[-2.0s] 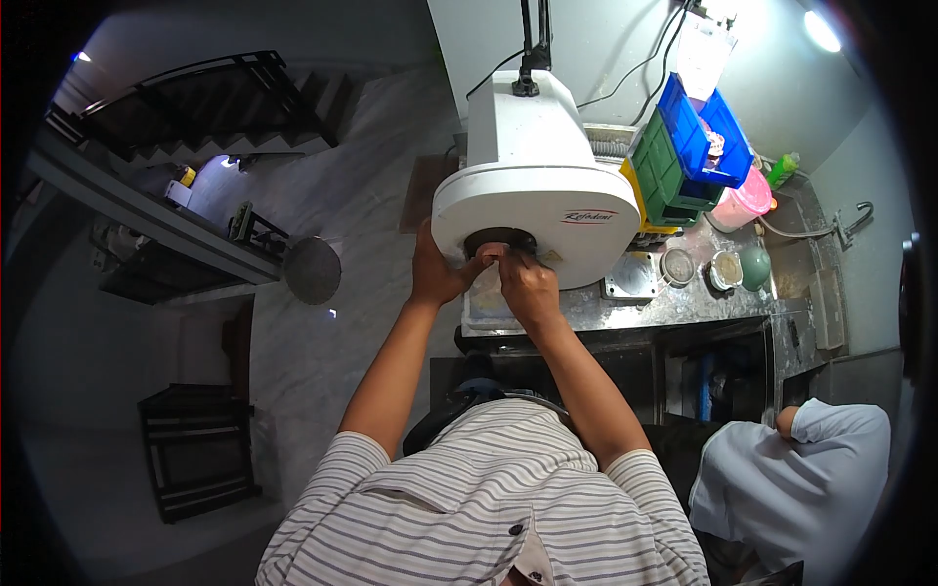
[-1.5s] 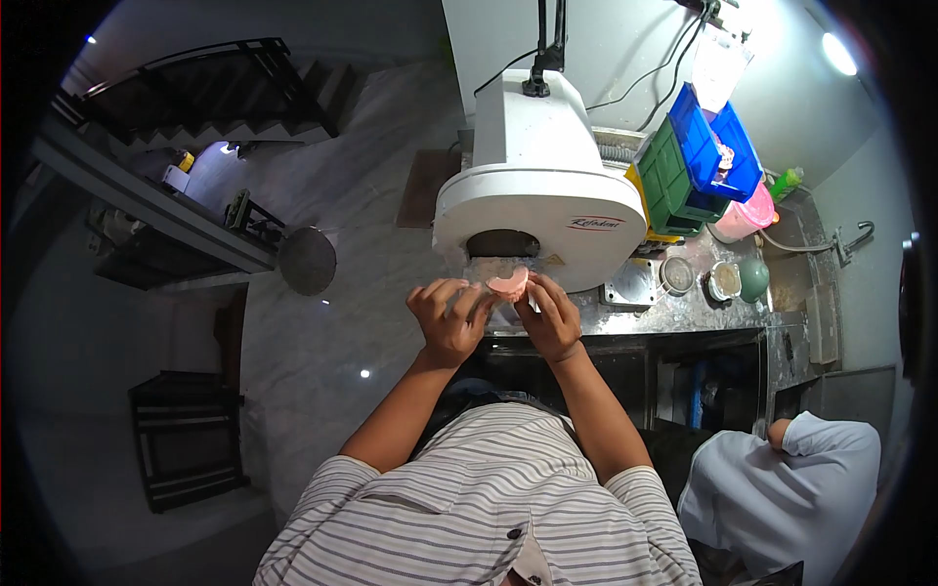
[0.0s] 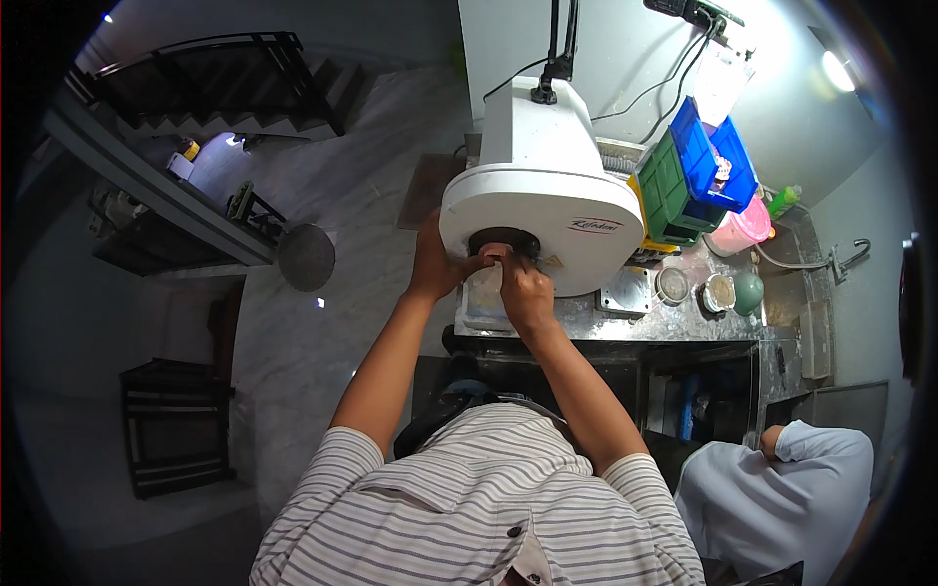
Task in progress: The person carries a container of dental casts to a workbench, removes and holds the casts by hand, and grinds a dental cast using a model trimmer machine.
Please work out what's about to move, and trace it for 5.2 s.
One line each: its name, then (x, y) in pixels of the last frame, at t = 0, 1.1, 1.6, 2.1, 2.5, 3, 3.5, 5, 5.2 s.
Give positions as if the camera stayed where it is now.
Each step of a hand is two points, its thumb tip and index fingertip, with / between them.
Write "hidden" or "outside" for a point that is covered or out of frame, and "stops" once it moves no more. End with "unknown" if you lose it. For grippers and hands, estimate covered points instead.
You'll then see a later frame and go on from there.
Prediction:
pink dental cast: (495, 252) (497, 249) (497, 249) (496, 248) (497, 249) (498, 254) (499, 275) (494, 249) (495, 248)
left hand: (498, 262)/(463, 205) (501, 260)/(464, 208) (501, 259)/(465, 209) (502, 259)/(464, 209) (502, 258)/(464, 209) (497, 265)/(454, 216) (476, 289)/(476, 281) (488, 260)/(484, 260) (487, 258)/(481, 261)
right hand: (509, 268)/(506, 250) (509, 266)/(506, 257) (507, 265)/(504, 255) (509, 264)/(506, 252) (508, 265)/(502, 255) (511, 265)/(510, 258) (508, 278)/(520, 271) (505, 264)/(503, 256) (504, 263)/(502, 256)

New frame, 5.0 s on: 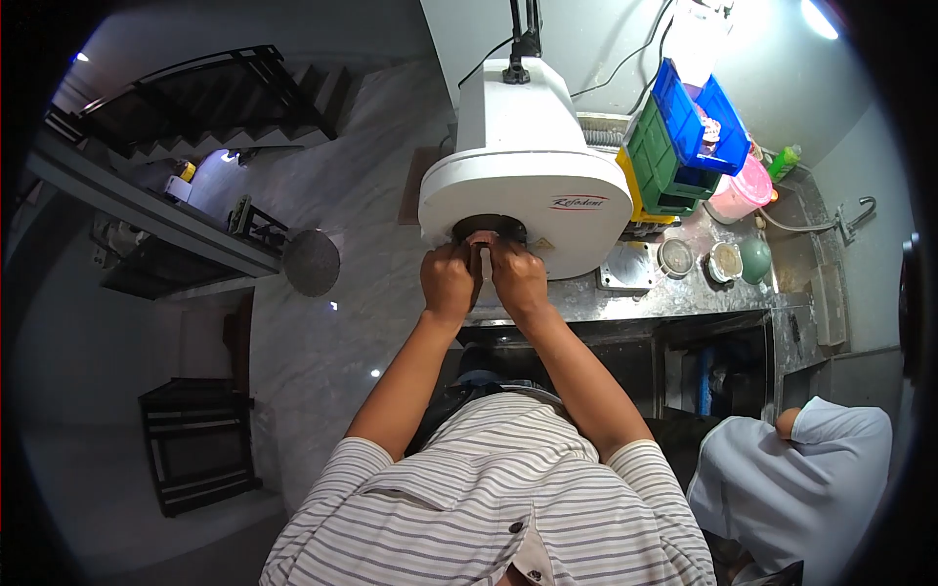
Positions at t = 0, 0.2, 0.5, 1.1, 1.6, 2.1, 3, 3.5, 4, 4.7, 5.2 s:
pink dental cast: (482, 237) (483, 236) (484, 237) (483, 236) (484, 236) (486, 257) (480, 275) (480, 266) (480, 245) stops
left hand: (477, 249)/(473, 249) (475, 247)/(470, 250) (476, 244)/(471, 245) (478, 245)/(475, 244) (477, 246)/(475, 246) (472, 257)/(463, 250) (464, 275)/(474, 291) (474, 279)/(472, 278) (471, 253)/(468, 248) (471, 245)/(469, 245) (471, 244)/(470, 243)
right hand: (495, 252)/(492, 243) (494, 251)/(490, 244) (494, 250)/(482, 239) (492, 253)/(491, 243) (492, 252)/(487, 239) (501, 262)/(504, 251) (489, 280)/(484, 273) (485, 268)/(480, 263) (484, 248)/(481, 244) (493, 243)/(487, 240) (494, 243)/(490, 242)

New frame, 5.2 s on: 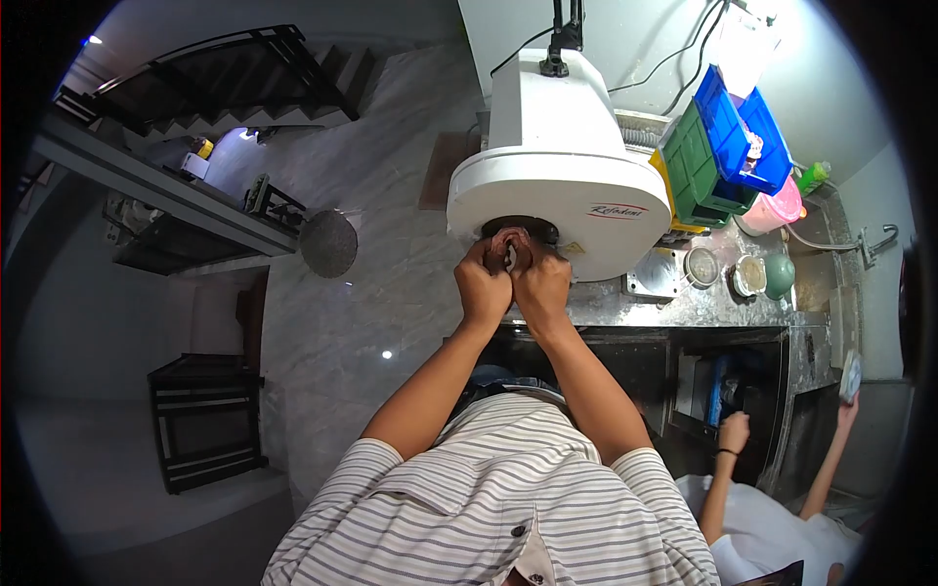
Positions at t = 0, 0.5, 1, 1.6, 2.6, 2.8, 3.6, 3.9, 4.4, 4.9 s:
pink dental cast: (510, 237) (515, 237) (514, 238) (514, 237) (515, 238) (516, 236) (513, 236) (515, 236) (519, 237) (514, 258)
left hand: (499, 242)/(498, 241) (504, 245)/(504, 250) (504, 241)/(505, 250) (503, 239)/(503, 246) (497, 238)/(502, 241) (497, 235)/(500, 237) (497, 233)/(504, 238) (497, 232)/(505, 239) (498, 233)/(502, 240) (505, 266)/(504, 249)
right hand: (524, 243)/(519, 241) (525, 245)/(523, 243) (527, 241)/(526, 245) (527, 241)/(524, 243) (528, 243)/(513, 237) (527, 242)/(514, 235) (523, 238)/(520, 249) (520, 241)/(521, 248) (519, 248)/(524, 256) (520, 265)/(529, 250)

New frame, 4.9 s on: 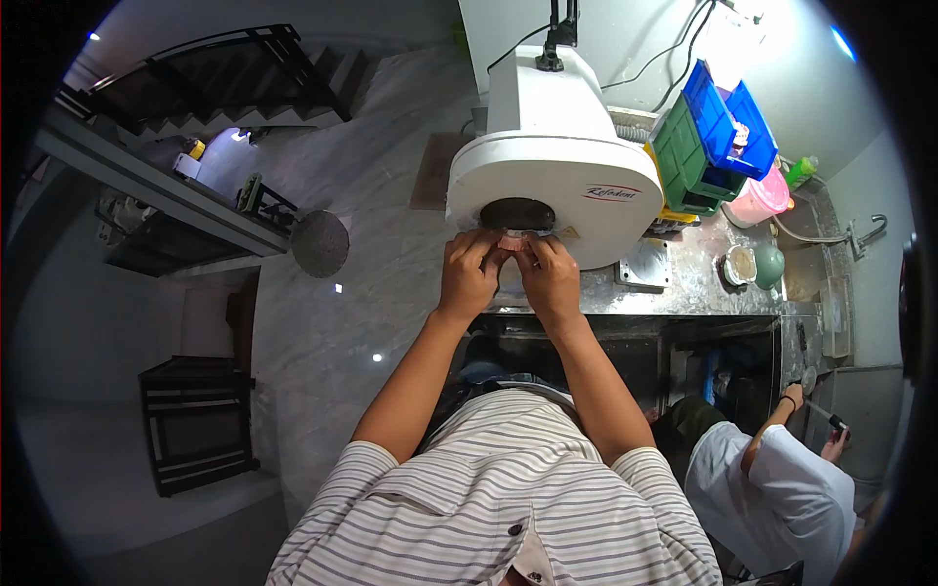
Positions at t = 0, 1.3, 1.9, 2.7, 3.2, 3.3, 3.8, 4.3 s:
pink dental cast: (511, 243) (515, 226) (514, 227) (516, 227) (507, 224) (506, 227) (510, 230) (505, 224)
left hand: (502, 252)/(501, 234) (501, 237)/(499, 230) (498, 233)/(500, 227) (504, 237)/(498, 235) (498, 238)/(493, 233) (495, 239)/(491, 231) (503, 240)/(495, 230) (501, 232)/(430, 181)
right hand: (517, 250)/(526, 235) (529, 229)/(524, 229) (526, 230)/(527, 236) (528, 227)/(523, 226) (521, 228)/(520, 230) (521, 232)/(523, 230) stops

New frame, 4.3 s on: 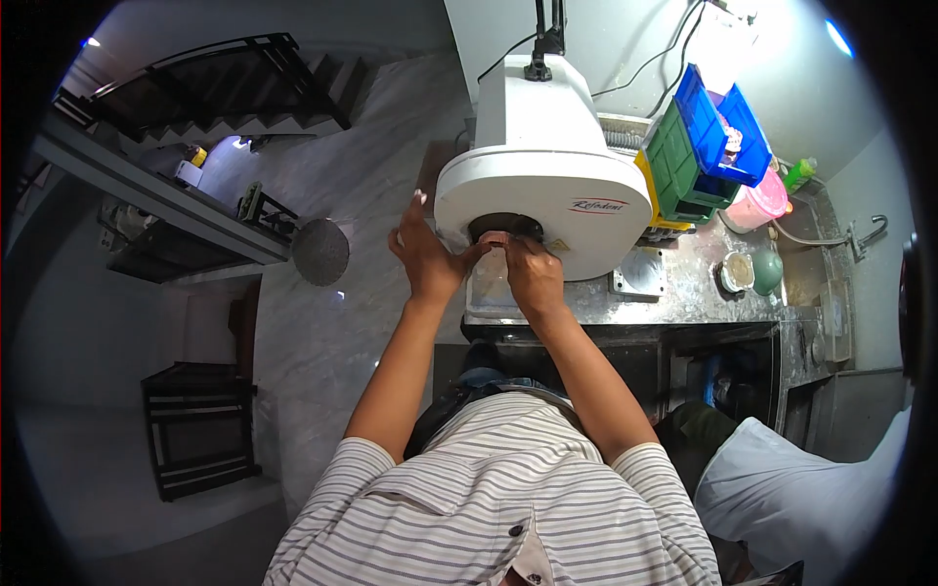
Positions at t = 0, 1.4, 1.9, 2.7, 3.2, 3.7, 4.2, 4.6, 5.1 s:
left hand: (490, 245)/(418, 197) (495, 248)/(456, 200) stops

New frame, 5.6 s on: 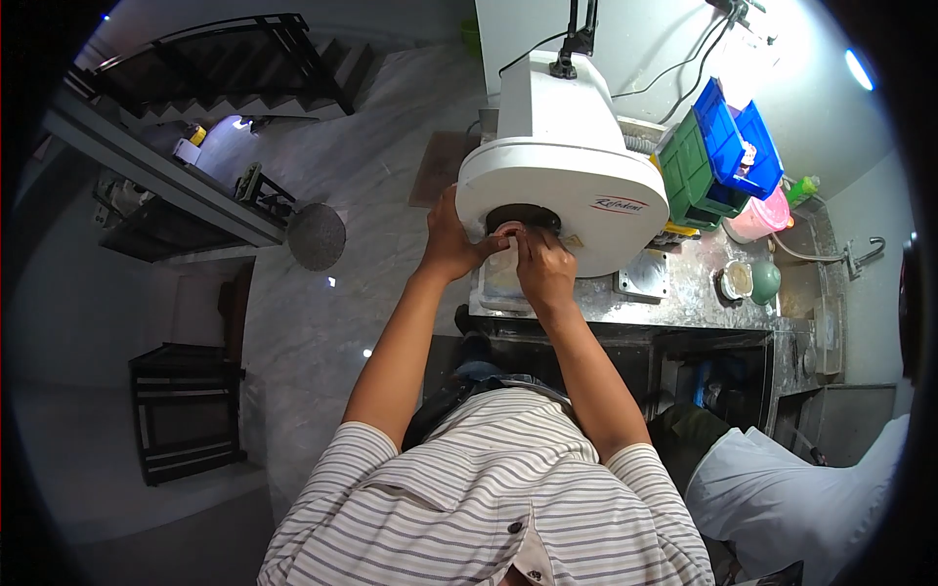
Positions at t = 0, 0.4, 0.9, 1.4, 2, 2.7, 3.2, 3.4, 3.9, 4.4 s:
pink dental cast: (507, 230) (505, 232) (505, 230) (507, 229) (509, 232) (518, 255) (546, 257) (518, 254) (509, 232) (510, 231)
left hand: (510, 246)/(465, 181) (507, 241)/(468, 184) (503, 241)/(465, 183) (501, 239)/(468, 185) (500, 241)/(470, 190) (496, 271)/(465, 191) (494, 270)/(464, 192) (491, 271)/(463, 192) (501, 250)/(473, 188) (506, 242)/(490, 187)
right hand: (522, 236)/(522, 231) (519, 242)/(522, 234) (517, 239)/(521, 236) (518, 239)/(523, 234) (519, 240)/(526, 236) (528, 261)/(538, 245) (541, 255)/(548, 243) (533, 254)/(537, 248) (521, 238)/(525, 239) (520, 238)/(529, 238)

